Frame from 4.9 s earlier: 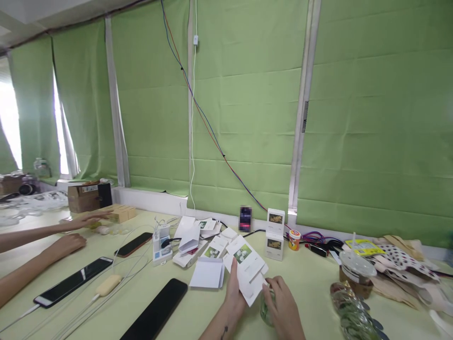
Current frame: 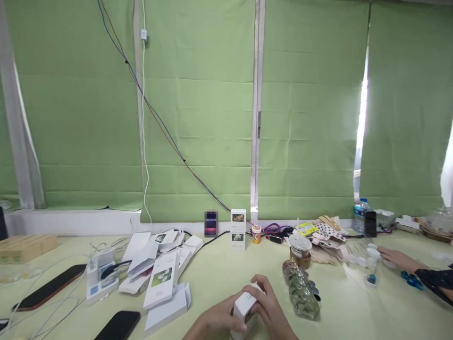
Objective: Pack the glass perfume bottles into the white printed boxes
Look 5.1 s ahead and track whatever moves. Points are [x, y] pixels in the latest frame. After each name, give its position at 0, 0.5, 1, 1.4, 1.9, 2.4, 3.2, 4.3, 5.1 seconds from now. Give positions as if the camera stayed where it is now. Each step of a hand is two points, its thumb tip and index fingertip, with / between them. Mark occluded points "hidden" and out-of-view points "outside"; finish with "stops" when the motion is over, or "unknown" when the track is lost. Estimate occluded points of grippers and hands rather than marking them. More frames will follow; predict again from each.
white box with brown print: [245, 308] [243, 299] [243, 300] [243, 291] [242, 301] [237, 300] hidden [206, 245] [166, 238]
plain white cardboard insert: hidden hidden hidden hidden hidden [253, 300] [255, 293] stops
left hand: [244, 331]/[257, 294] [252, 332]/[250, 282] [256, 335]/[250, 285] [255, 324]/[242, 275] [255, 331]/[248, 279] [254, 335]/[247, 283] unknown
right hand: [254, 299]/[244, 292] [250, 300]/[244, 284] [251, 304]/[250, 280] [260, 290]/[260, 275] [253, 297]/[252, 292] [254, 298]/[260, 306] [255, 298]/[251, 287] [248, 314]/[244, 312] [271, 288]/[273, 284]

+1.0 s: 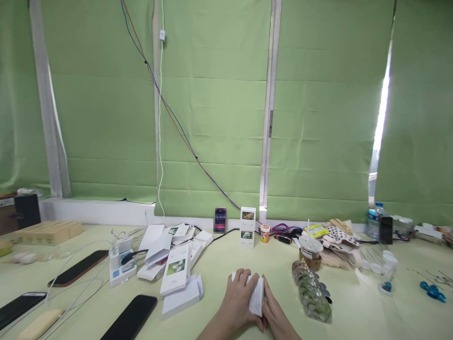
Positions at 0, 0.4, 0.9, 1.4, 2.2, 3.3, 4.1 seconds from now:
white box with brown print: [253, 294] [254, 284] [252, 294] [248, 293] hidden [218, 239] [181, 229]
plain white cardboard insert: hidden hidden hidden [263, 295] [266, 288] stops
left hand: [266, 328]/[260, 280] [265, 317]/[252, 270] [264, 324]/[257, 274] [264, 327]/[257, 278] unknown
right hand: [261, 298]/[259, 276] [270, 285]/[269, 271] [263, 292]/[261, 287] [264, 292]/[270, 301] [265, 293]/[261, 282] [259, 307]/[255, 305] [280, 285]/[281, 281]

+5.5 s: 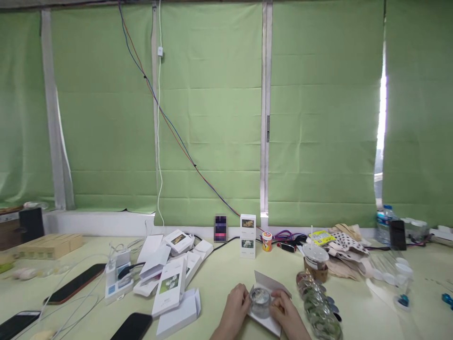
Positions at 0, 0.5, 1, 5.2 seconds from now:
white box with brown print: [248, 225] [248, 225] [248, 225] [259, 320]
plain white cardboard insert: [268, 304] [199, 250] [196, 249] [187, 253]
left hand: [248, 296]/[249, 303] [186, 254]/[188, 257] [207, 262]/[210, 251] [254, 322]/[261, 301]
right hand: [272, 306]/[270, 297] [271, 308]/[269, 298] [274, 320]/[271, 311] unknown

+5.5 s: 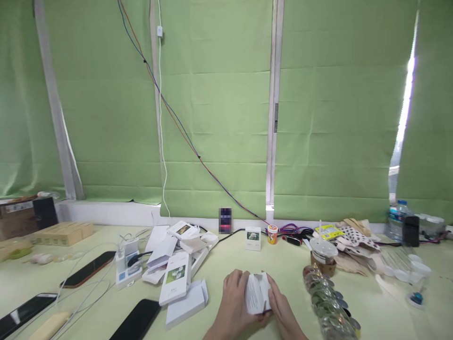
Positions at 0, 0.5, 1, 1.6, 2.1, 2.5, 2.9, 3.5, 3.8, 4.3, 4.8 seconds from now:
white box with brown print: [256, 294] [261, 299] [232, 286] [238, 286] [241, 286] [204, 226] [223, 247] stops
plain white cardboard insert: hidden hidden [265, 296] [271, 294] [271, 294] [271, 294] [262, 298] [264, 302] [253, 282] [235, 271] [190, 232]
left hand: [263, 314]/[254, 281] [259, 306]/[261, 284] [234, 304]/[232, 274] [234, 266]/[245, 277] [235, 267]/[245, 275] [207, 234]/[209, 228] [259, 302]/[254, 278] [259, 309]/[253, 279] [244, 275]/[240, 287] [223, 256]/[223, 263] [195, 248]/[183, 241]
right hand: [268, 287]/[261, 273] [261, 298]/[263, 303] [280, 286]/[282, 294] [259, 306]/[255, 289] [257, 318]/[248, 318] unknown

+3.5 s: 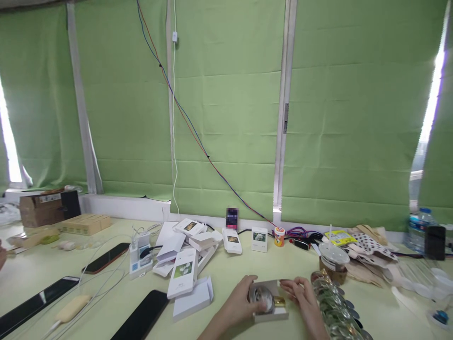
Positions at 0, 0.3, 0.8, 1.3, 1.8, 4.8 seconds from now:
plain white cardboard insert: [270, 300] [259, 280] [242, 268] [199, 227] [222, 233] [222, 233]
round glass perfume bottle: [263, 299] [263, 304] [264, 308] [261, 307] [261, 307] outside
left hand: [264, 307]/[259, 278] [250, 272]/[247, 284] [230, 252]/[229, 259] [203, 243]/[192, 236] [269, 336]/[267, 297] outside
right hand: [294, 280]/[293, 284] [284, 300]/[273, 295] [281, 311]/[271, 310] [280, 310]/[271, 309] [279, 316]/[271, 316] unknown

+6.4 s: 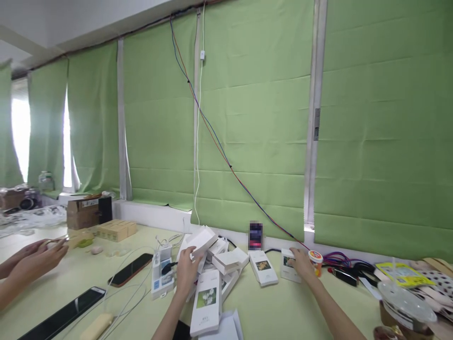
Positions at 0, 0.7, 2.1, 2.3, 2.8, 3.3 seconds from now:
white box with brown print: [263, 269] [259, 255] [253, 280] stops
white box with green print: [290, 264] [306, 305] outside [308, 336] [307, 332] [288, 339]
plain white cardboard insert: [200, 243] [186, 259] stops
left hand: [201, 252]/[197, 249] [287, 289]/[283, 273] outside/[314, 332] outside/[306, 318] outside/[308, 303] outside/[308, 316]
right hand: [292, 259]/[290, 250] [320, 311]/[307, 294] outside/[306, 310] [323, 330]/[312, 305] [325, 336]/[315, 335] [319, 335]/outside

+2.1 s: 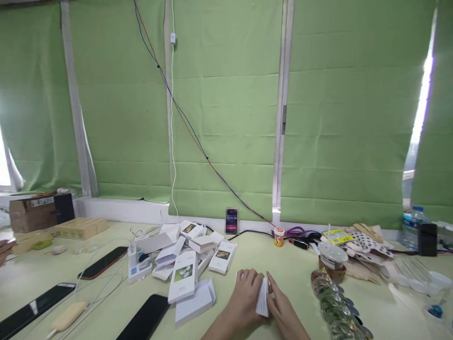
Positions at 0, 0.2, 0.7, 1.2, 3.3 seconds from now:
white box with green print: [261, 296] [264, 289] [262, 286] [249, 295] [252, 285]
plain white cardboard insert: hidden hidden hidden [267, 296] [285, 289]
left hand: [271, 325]/[267, 285] [272, 324]/[263, 276] [268, 317]/[264, 266] outside/[265, 275] [238, 260]/[253, 265]
right hand: [266, 291]/[266, 272] [272, 281]/[270, 268] [273, 285]/[268, 286] [271, 286]/[273, 297] [265, 304]/[258, 307]

